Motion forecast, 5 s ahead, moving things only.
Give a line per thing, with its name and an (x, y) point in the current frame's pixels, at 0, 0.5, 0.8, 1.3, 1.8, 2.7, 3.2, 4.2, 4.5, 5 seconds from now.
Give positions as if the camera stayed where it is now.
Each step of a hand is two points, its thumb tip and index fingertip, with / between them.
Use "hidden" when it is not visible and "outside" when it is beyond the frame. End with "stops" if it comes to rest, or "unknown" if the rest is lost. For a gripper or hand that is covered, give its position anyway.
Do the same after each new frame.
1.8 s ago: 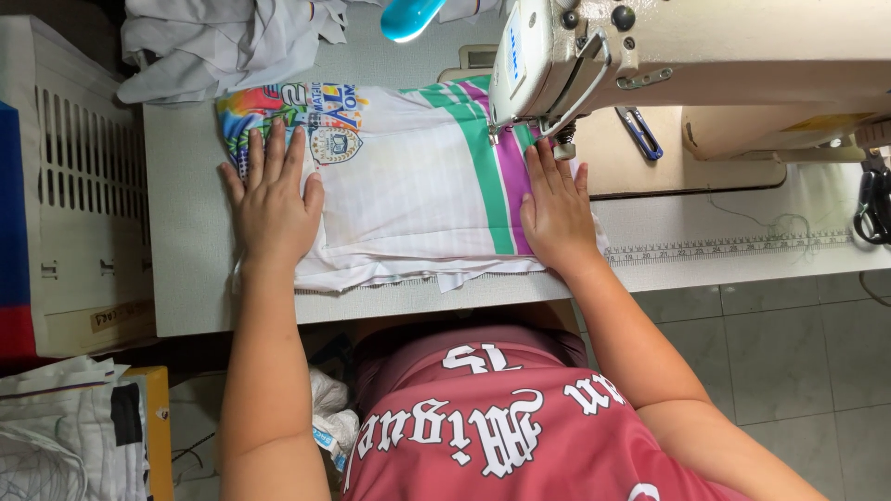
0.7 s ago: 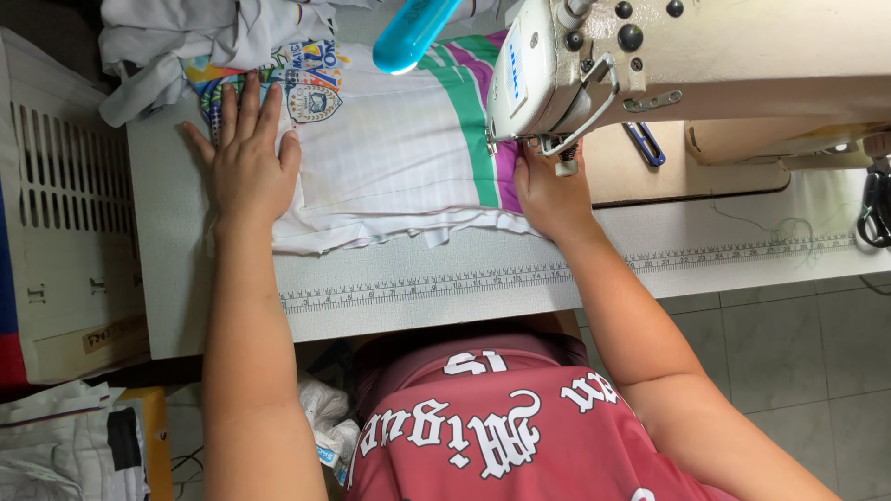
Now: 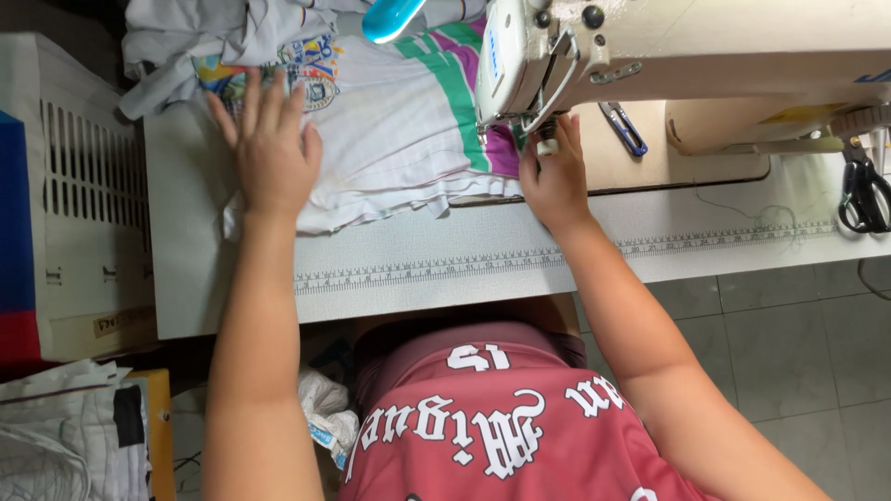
white printed fabric with green and purple stripes: (379, 128) (390, 126) (391, 127) (397, 185) (430, 213) (461, 225) (467, 219) (457, 224) (458, 218) (459, 212)
left hand: (311, 121)/(304, 86) (371, 162)/(366, 120) (369, 163)/(365, 121) (408, 239)/(383, 203) (459, 165)/(461, 119) (474, 169)/(462, 116) (473, 169)/(465, 115) (402, 193)/(383, 150) (411, 173)/(398, 124) (426, 171)/(419, 127)
right hand: (529, 142)/(527, 144) (507, 174)/(505, 163) (510, 174)/(505, 166) (553, 147)/(548, 150) (489, 158)/(505, 122) (500, 163)/(509, 120) (500, 164)/(511, 121) (527, 312)/(537, 261) (533, 323)/(542, 277) (530, 331)/(535, 282)

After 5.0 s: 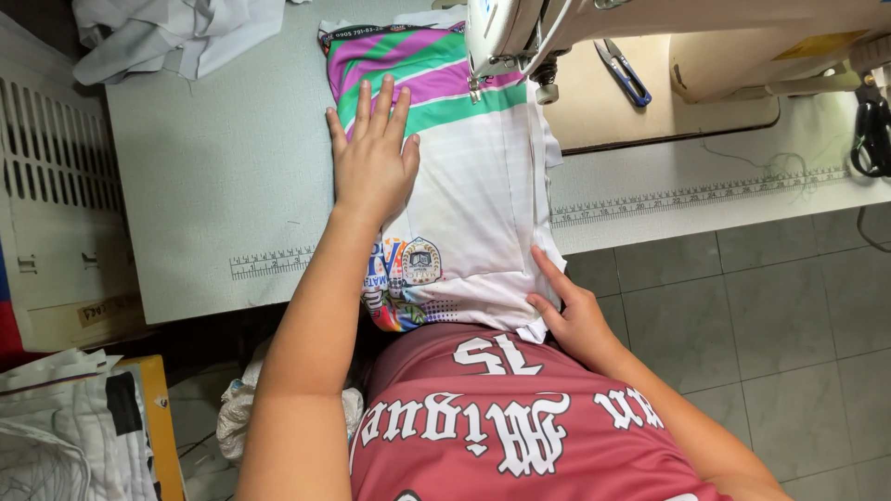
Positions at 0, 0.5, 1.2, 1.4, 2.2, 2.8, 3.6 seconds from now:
white printed fabric with green and purple stripes: (454, 181) (456, 180) (453, 168) (446, 148) (434, 89) (420, 56) (421, 49)
left hand: (416, 139)/(406, 91) (416, 139)/(404, 88) (412, 119)/(399, 69) (409, 100)/(396, 51) (391, 41)/outside (373, 10)/outside (421, 94)/(406, 40)
right hand: (533, 302)/(537, 251) (536, 305)/(539, 259) (547, 283)/(544, 243) (540, 271)/(536, 231) (523, 216)/(520, 175) (515, 180)/(513, 139) (508, 154)/(508, 114)

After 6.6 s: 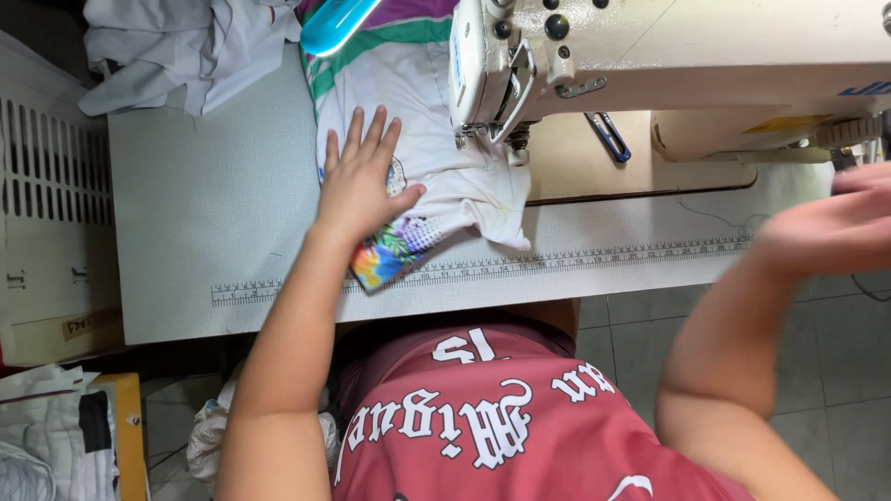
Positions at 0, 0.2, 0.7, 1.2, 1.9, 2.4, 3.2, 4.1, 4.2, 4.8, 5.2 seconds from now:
white printed fabric with green and purple stripes: (415, 109) (410, 129) (408, 165) (403, 202) (401, 192) (406, 201) (396, 200) (399, 197) (399, 196) (399, 191) (395, 167)
left hand: (423, 187)/(397, 118) (448, 220)/(404, 163) (415, 154)/(406, 103) (427, 177)/(412, 126) (422, 169)/(406, 113) (423, 175)/(405, 120) (344, 191)/(325, 143) (341, 186)/(322, 139) (340, 187)/(322, 138) (340, 184)/(323, 135) (336, 158)/(318, 112)
right hand: outside/(853, 217) (514, 240)/(508, 202) (483, 192)/(511, 159) (467, 183)/(489, 137) (462, 180)/(487, 133) (464, 184)/(487, 138) (487, 201)/(493, 159) (499, 201)/(498, 159) (500, 200)/(498, 159) (499, 196)/(498, 155) (498, 172)/(496, 138)

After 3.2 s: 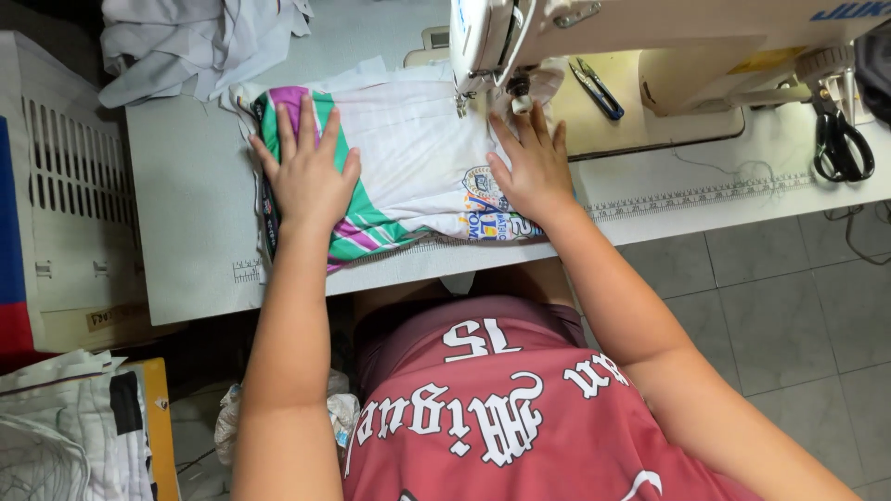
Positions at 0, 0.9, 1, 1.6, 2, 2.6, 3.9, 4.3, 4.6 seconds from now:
white printed fabric with green and purple stripes: (404, 160) (407, 157) (407, 157) (406, 152) (400, 131) (391, 101) (394, 106) (393, 106) (420, 157)
left hand: (355, 152)/(334, 108) (351, 149)/(330, 105) (350, 150)/(331, 105) (350, 147)/(331, 102) (344, 124)/(325, 81) (335, 99)/(316, 58) (369, 140)/(358, 88) (369, 144)/(355, 91) (421, 192)/(390, 170)
right hand: (491, 155)/(493, 115) (502, 155)/(498, 115) (503, 154)/(498, 115) (502, 152)/(497, 112) (499, 129)/(493, 98) (490, 100)/(491, 107) (501, 154)/(493, 146) (504, 152)/(493, 150) (547, 107)/(534, 83)

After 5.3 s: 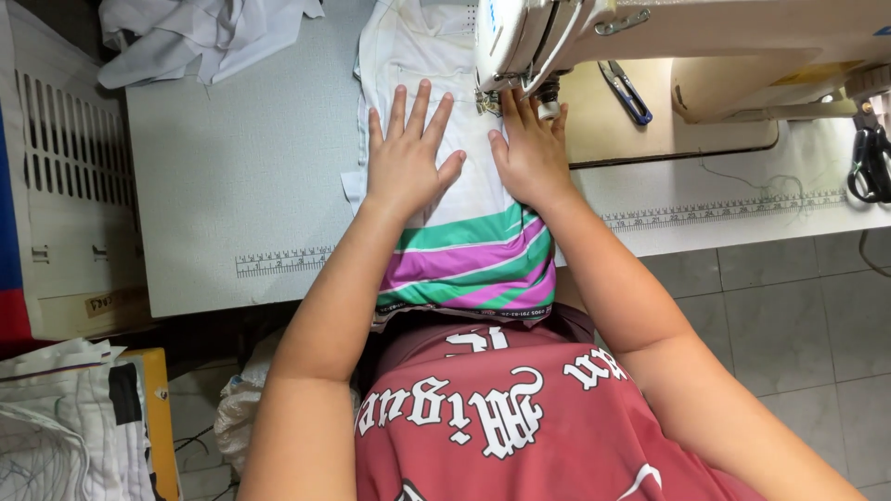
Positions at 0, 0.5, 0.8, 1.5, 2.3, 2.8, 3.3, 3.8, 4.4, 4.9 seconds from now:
white printed fabric with green and purple stripes: (459, 164) (466, 165) (471, 164) (465, 164) (465, 164) (464, 161) (464, 161) (458, 145) (445, 106) (438, 82)
left hand: (463, 154)/(449, 94) (466, 162)/(445, 102) (469, 163)/(445, 105) (426, 137)/(397, 90) (406, 141)/(395, 88) (406, 140)/(394, 86) (406, 139)/(395, 85) (402, 122)/(389, 69) (393, 75)/(382, 27) (386, 45)/(381, 57)
right hand: (491, 133)/(507, 92) (496, 137)/(503, 92) (498, 135)/(501, 91) (508, 166)/(517, 116) (521, 199)/(522, 154) (524, 198)/(523, 153) (524, 198)/(523, 153) (521, 181)/(518, 138) (513, 142)/(511, 103) (506, 118)/(508, 106)

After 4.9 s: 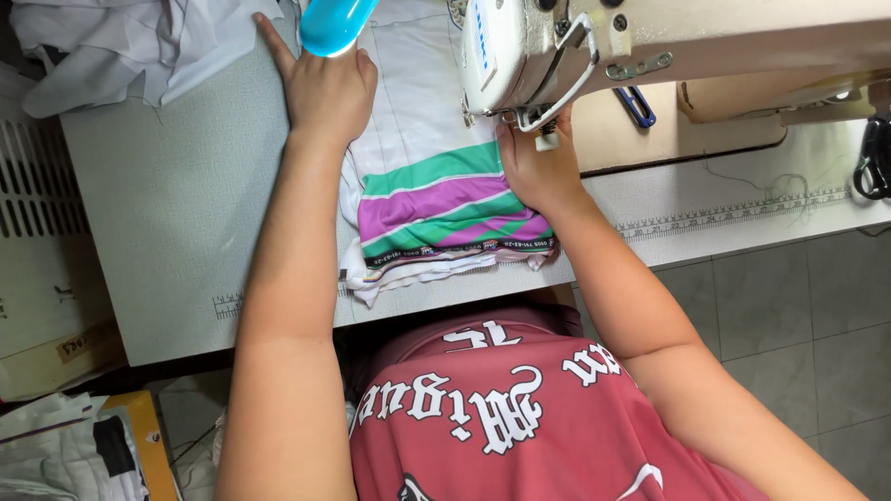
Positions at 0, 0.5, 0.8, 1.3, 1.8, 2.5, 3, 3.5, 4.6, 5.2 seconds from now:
white printed fabric with green and purple stripes: (422, 90) (420, 65) (417, 78) (428, 81) (405, 118) (412, 168) (408, 163) (413, 172) (402, 167) (402, 160)
left hand: (359, 49)/(354, 61) (353, 24)/outside (410, 72)/(411, 17) (418, 91)/(411, 32) (414, 149)/(381, 114) (432, 172)/(386, 86) (368, 142)/(329, 81) (340, 150)/(321, 92) (270, 165)/(251, 108) (268, 160)/(249, 104)
right hand: (500, 131)/(501, 113) (506, 101)/(523, 79) (489, 183)/(482, 142) (475, 226)/(471, 189) (562, 184)/(529, 171) (489, 169)/(492, 111) (493, 163)/(493, 108) (499, 170)/(507, 115) (554, 169)/(559, 119) (552, 163)/(557, 113)

